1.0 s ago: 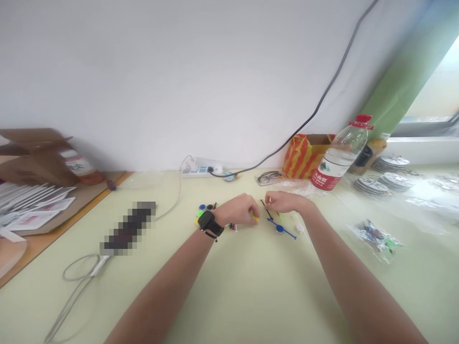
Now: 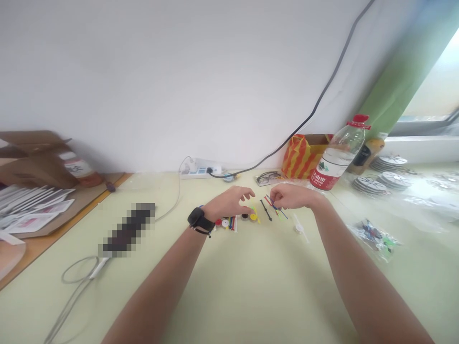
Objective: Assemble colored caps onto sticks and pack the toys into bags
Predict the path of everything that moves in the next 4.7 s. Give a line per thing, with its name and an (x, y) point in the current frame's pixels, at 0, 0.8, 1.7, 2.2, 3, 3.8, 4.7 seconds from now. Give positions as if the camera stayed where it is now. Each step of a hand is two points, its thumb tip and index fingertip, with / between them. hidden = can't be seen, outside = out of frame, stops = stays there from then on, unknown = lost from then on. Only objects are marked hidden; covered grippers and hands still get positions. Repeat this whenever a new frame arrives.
blue cap: (275, 204) (259, 201) (242, 223) stops
blue stick: (278, 207) hidden (260, 213) (260, 213) (260, 213) (260, 213) (254, 214)
white cap: (298, 227) (298, 227) (292, 236) (255, 240) (252, 232) hidden (248, 224)
white stick: (301, 229) (301, 229) (296, 242) (256, 242) (258, 230) hidden hidden
left hand: (256, 212)/(256, 199) (261, 214)/(258, 213) (250, 245)/(257, 240) (254, 248)/(258, 240) (252, 248)/(253, 248) (250, 242)/(256, 225) (249, 242)/(252, 218)

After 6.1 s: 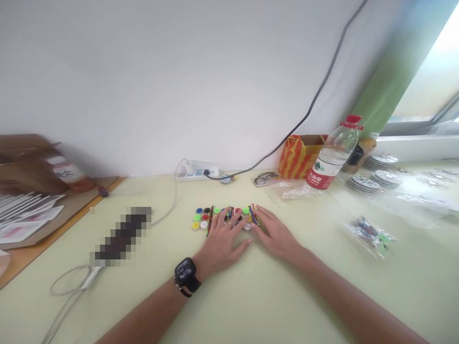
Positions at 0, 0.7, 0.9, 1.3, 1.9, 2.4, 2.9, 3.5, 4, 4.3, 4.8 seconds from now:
clear plastic bag: (367, 236) (367, 236) (367, 236) (367, 236) (367, 236) (367, 236) (352, 233) (341, 231) (335, 231) stops
left hand: (248, 240)/(251, 218) (248, 242)/(253, 221) (247, 241)/(253, 220) (252, 256)/(259, 243) (255, 260)/(261, 241) (244, 241)/(250, 226) (198, 199)/(201, 199) (217, 216)/(217, 202) (227, 227)/(230, 207) (225, 224)/(229, 209) (226, 227)/(230, 211)
right hand: (254, 226)/(250, 209) (255, 232)/(247, 216) (255, 232)/(248, 212) (258, 231)/(251, 218) (260, 231)/(253, 221) (259, 231)/(251, 221) (318, 207)/(315, 206) (340, 226)/(340, 218) (288, 219)/(283, 205) (237, 222)/(234, 206) (237, 225)/(234, 209)

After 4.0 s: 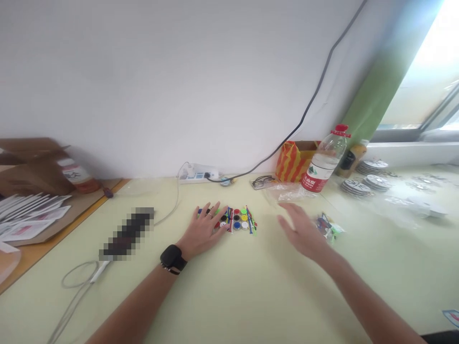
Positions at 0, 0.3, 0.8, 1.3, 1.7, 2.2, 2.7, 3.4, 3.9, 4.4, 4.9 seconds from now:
clear plastic bag: (327, 227) (327, 227) (327, 227) (320, 230) (315, 232) (290, 203) (281, 195) (295, 178) (286, 188) stops
left hand: (227, 226)/(230, 208) (225, 224)/(229, 210) (226, 226)/(230, 212) (226, 223)/(230, 206) (247, 219)/(252, 211) (259, 222)/(259, 225) (266, 207)/(266, 198) (277, 221)/(274, 209) (277, 225)/(278, 221) (281, 228)/(281, 222) (283, 225)/(286, 220)
right hand: (283, 219)/(279, 207) (237, 222)/(234, 208) (236, 224)/(234, 210) (305, 206)/(303, 204) (315, 213)/(322, 224) (292, 189)/(292, 195) (283, 183)/(295, 188) (311, 163)/(309, 163) (292, 184)/(290, 182) (279, 200)/(279, 201) (297, 216)/(291, 213)

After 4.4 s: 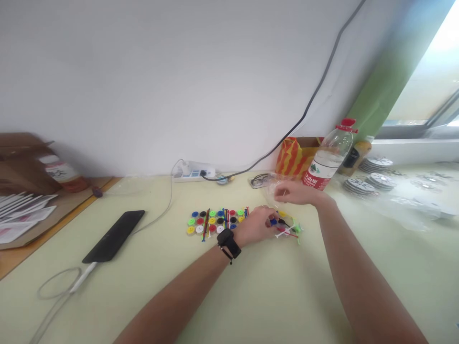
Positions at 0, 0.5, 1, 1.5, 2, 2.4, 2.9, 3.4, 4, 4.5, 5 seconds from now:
blue cap: (274, 222) (277, 221) (261, 196) (259, 190) (261, 209) (258, 210) (258, 210) (258, 210) (258, 210) hidden hidden
blue stick: hidden (278, 222) (260, 195) (260, 192) (270, 209) (273, 213) stops
black cap: hidden (291, 223) (291, 223) (291, 223) (291, 223) (291, 223) (289, 210) (274, 200) (263, 195) (261, 195) (265, 214)
black stick: hidden (288, 220) (288, 220) (288, 220) (288, 220) (288, 220) (286, 208) (271, 200) (260, 193) (263, 193) (275, 198)
left hand: (280, 230)/(281, 224) (282, 228)/(285, 222) (261, 197)/(263, 192) (262, 195)/(263, 187) (264, 217)/(266, 214) (258, 222)/(262, 210) (254, 222)/(256, 207) (253, 219)/(255, 211) (254, 214)/(256, 207) (265, 201)/(266, 201) (266, 216)/(265, 220)
right hand: (278, 200)/(278, 201) (298, 218)/(291, 214) (266, 202)/(261, 197) (261, 195)/(261, 193) (275, 217)/(268, 211) (288, 222)/(291, 215) (295, 219)/(291, 213) (277, 206)/(273, 204) (263, 202)/(261, 198) (268, 196)/(265, 196) (278, 202)/(275, 199)

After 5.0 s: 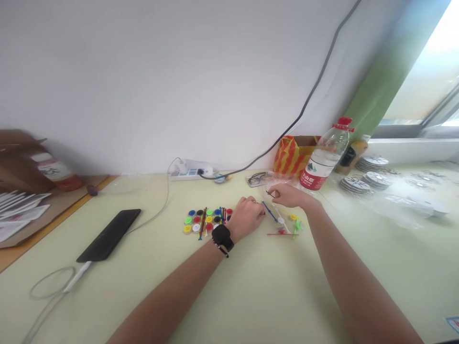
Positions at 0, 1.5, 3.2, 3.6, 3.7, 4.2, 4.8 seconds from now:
black stick: (272, 197) (272, 210) stops
white cap: (280, 220) (259, 196) (255, 217) hidden hidden hidden hidden
white stick: (282, 221) (260, 194) (271, 211) stops
left hand: (263, 215)/(262, 218) (262, 201)/(266, 199) (260, 220)/(265, 212) (260, 220)/(265, 212) (260, 221)/(265, 212) (260, 220)/(265, 212) (284, 239)/(293, 240)
right hand: (275, 201)/(272, 198) (262, 200)/(260, 195) (277, 205)/(271, 203) (282, 202)/(278, 203) (283, 203)/(278, 205) (272, 212)/(271, 209) (276, 202)/(275, 203)

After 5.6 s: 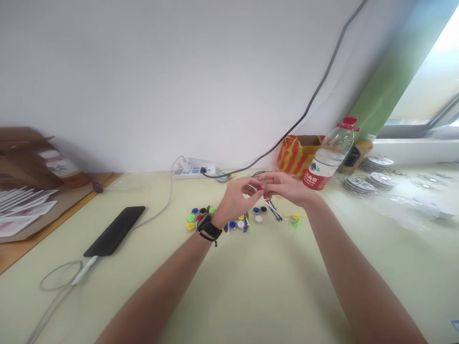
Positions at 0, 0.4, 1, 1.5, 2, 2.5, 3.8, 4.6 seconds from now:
red cap: (261, 189) (266, 203) (266, 218) (266, 218) (266, 218) (263, 215) hidden (263, 215)
red stick: (263, 189) (272, 192) (284, 206) stops
yellow cap: (296, 217) (296, 217) (295, 215) (296, 212) (290, 191) (284, 190) (265, 226) hidden
yellow stick: (296, 217) (296, 217) (293, 216) (294, 212) (288, 192) (282, 190) (273, 205) (275, 209)
left hand: (265, 192)/(265, 188) (270, 208)/(267, 210) (259, 222)/(261, 210) (261, 222)/(261, 210) (271, 223)/(274, 216) (266, 217)/(268, 218) (266, 232)/(268, 231) (262, 223)/(258, 216)
right hand: (261, 190)/(256, 186) (272, 193)/(265, 193) (299, 221)/(295, 214) (301, 215)/(297, 212) (293, 200)/(292, 198) (289, 199)/(288, 197) (276, 205)/(275, 205) (301, 225)/(303, 219)

